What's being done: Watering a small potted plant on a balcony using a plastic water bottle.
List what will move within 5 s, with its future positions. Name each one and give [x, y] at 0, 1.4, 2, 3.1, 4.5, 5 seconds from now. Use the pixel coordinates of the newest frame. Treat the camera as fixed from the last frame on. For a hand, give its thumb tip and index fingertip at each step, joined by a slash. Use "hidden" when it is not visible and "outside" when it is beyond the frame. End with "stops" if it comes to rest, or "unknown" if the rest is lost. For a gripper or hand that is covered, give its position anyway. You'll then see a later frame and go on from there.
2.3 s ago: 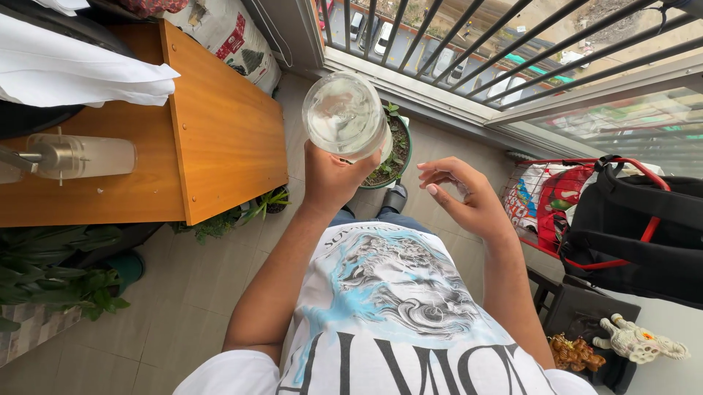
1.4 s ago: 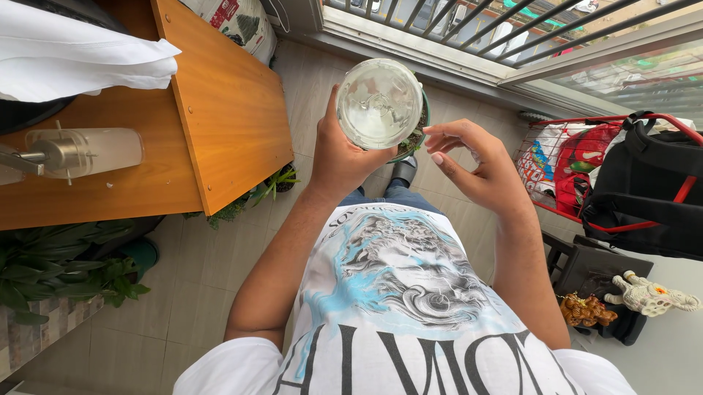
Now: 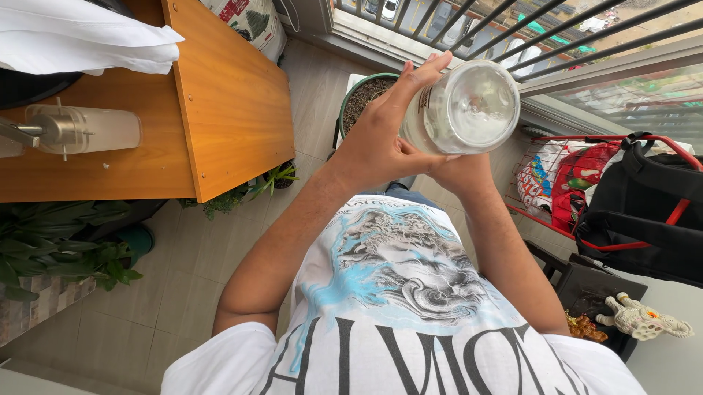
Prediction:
clear plastic water bottle with white cap: [453, 112] [518, 119] [536, 121] [551, 83] [565, 68] [562, 81]
left hand: [448, 157]/[441, 75] [316, 194]/[304, 182] [320, 190]/[311, 182] [324, 187]/[318, 181] [445, 169]/[451, 130] [452, 181]/[456, 146]
right hand: [398, 154]/[428, 94] [478, 131]/[499, 85] [505, 126]/[519, 95] [484, 100]/[540, 56] [497, 84]/[543, 48] [499, 101]/[545, 55]

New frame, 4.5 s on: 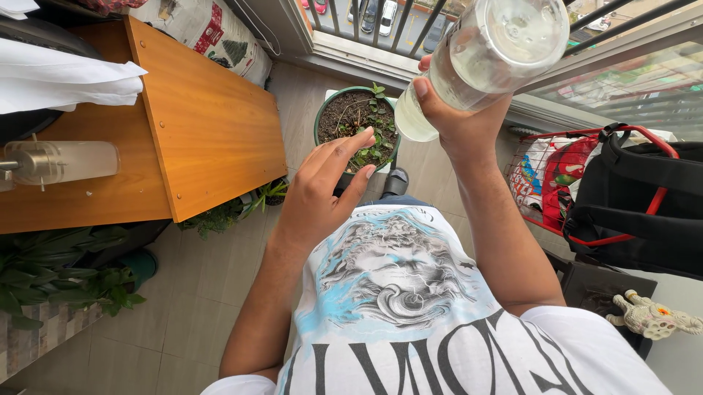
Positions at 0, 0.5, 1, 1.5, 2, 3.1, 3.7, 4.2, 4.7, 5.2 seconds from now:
clear plastic water bottle with white cap: [478, 60] [474, 73] [484, 71] [457, 73] [440, 74] [415, 41] [433, 30] [457, 43] [481, 52] [462, 39]
left hand: [371, 169]/[369, 130] [383, 180]/[380, 146] [368, 186]/[358, 159] [343, 182]/[334, 155] [321, 178]/[315, 151] [291, 173]/[282, 146] [284, 166]/[277, 138] [296, 159]/[293, 132] [309, 157]/[306, 131] [302, 161]/[297, 134]
right hand: [418, 82]/[456, 44] [418, 98]/[455, 51] [424, 98]/[455, 49] [399, 96]/[435, 46] [380, 89]/[436, 33] [389, 34]/outside [407, 31]/outside [428, 43]/outside [443, 47]/[528, 9] [436, 32]/outside

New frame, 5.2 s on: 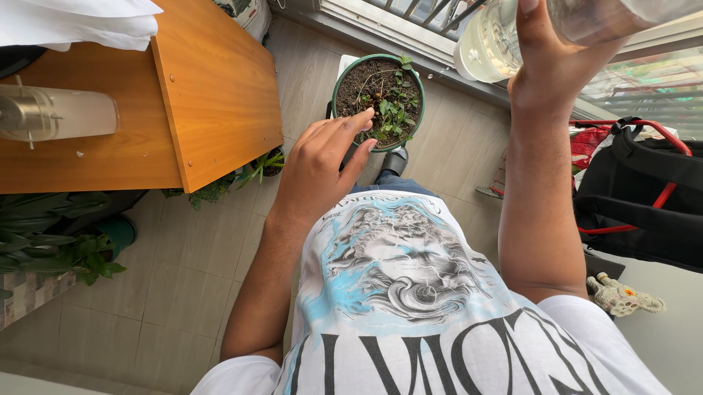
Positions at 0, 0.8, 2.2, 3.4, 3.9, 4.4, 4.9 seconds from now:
clear plastic water bottle with white cap: [555, 22] [482, 13] [510, 57] [521, 55] [547, 63] [536, 66] [530, 68]
left hand: [373, 143]/[372, 113] [353, 141]/[349, 110] [355, 142]/[350, 110] [438, 122]/[420, 39] [465, 123]/[461, 40] [456, 126]/[450, 43] [449, 134]/[440, 54]
right hand: [528, 11]/outside [412, 10]/outside [419, 76]/[464, 22] [440, 69]/[495, 11] [474, 80]/[566, 22] [463, 87]/[552, 30] [448, 87]/[513, 28]

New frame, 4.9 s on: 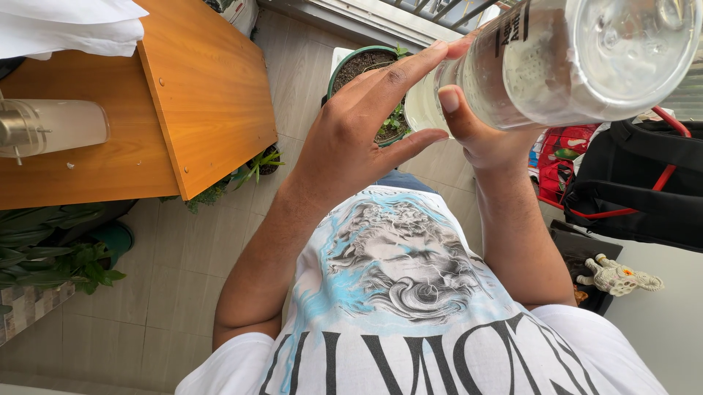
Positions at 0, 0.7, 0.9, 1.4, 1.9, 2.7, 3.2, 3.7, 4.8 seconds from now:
clear plastic water bottle with white cap: [527, 68] [527, 75] [529, 75] [529, 83] [538, 84] [552, 80] [555, 80] [553, 76] [583, 49]
left hand: [443, 140]/[430, 59] [443, 144]/[431, 64] [448, 146]/[437, 67] [449, 150]/[441, 74] [460, 148]/[455, 71] [470, 142]/[469, 65] [469, 141]/[470, 66] [472, 136]/[468, 60] [354, 116]/[337, 79]
right hand: [441, 90]/[508, 25] [440, 94]/[502, 33] [445, 96]/[512, 32] [446, 106]/[495, 48] [458, 108]/[511, 53] [471, 105]/[526, 60] [469, 99]/[519, 51] [466, 96]/[513, 45] [569, 29]/outside

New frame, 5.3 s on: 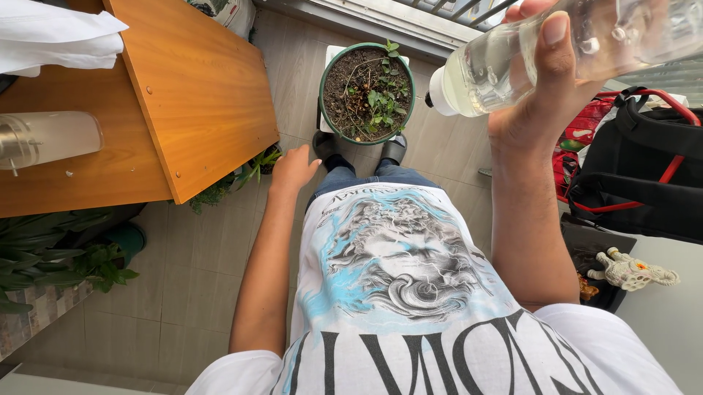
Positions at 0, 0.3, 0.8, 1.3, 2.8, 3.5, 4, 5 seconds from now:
clear plastic water bottle with white cap: [560, 46] [566, 40] [563, 31] [562, 25] [546, 5] [539, 5] [530, 3] [514, 7]
left hand: [319, 162]/[305, 159] [312, 175]/[302, 169] [311, 188]/[303, 183] [311, 189]/[303, 186] stops
right hand: [553, 28]/outside [571, 20]/outside [599, 17]/outside outside outside outside outside unknown

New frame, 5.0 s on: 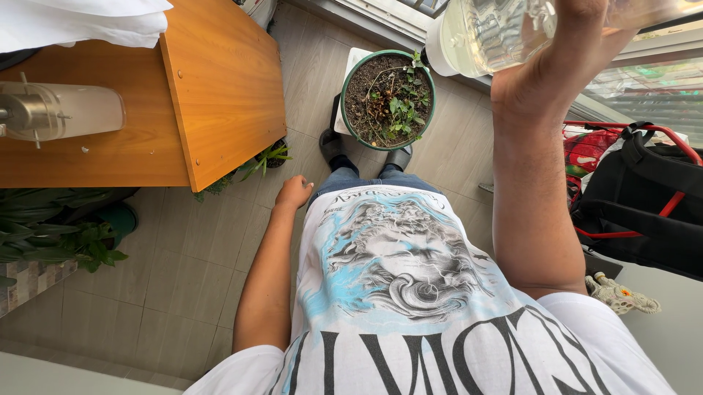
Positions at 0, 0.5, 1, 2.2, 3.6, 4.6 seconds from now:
clear plastic water bottle with white cap: [544, 22] [536, 23] [532, 26] [523, 32] [324, 129] [286, 148]
left hand: [311, 185]/[304, 183] [311, 186]/[303, 184] [311, 187]/[303, 185] [335, 114]/[342, 106] [360, 148]/[330, 91] [313, 158]/[280, 123]

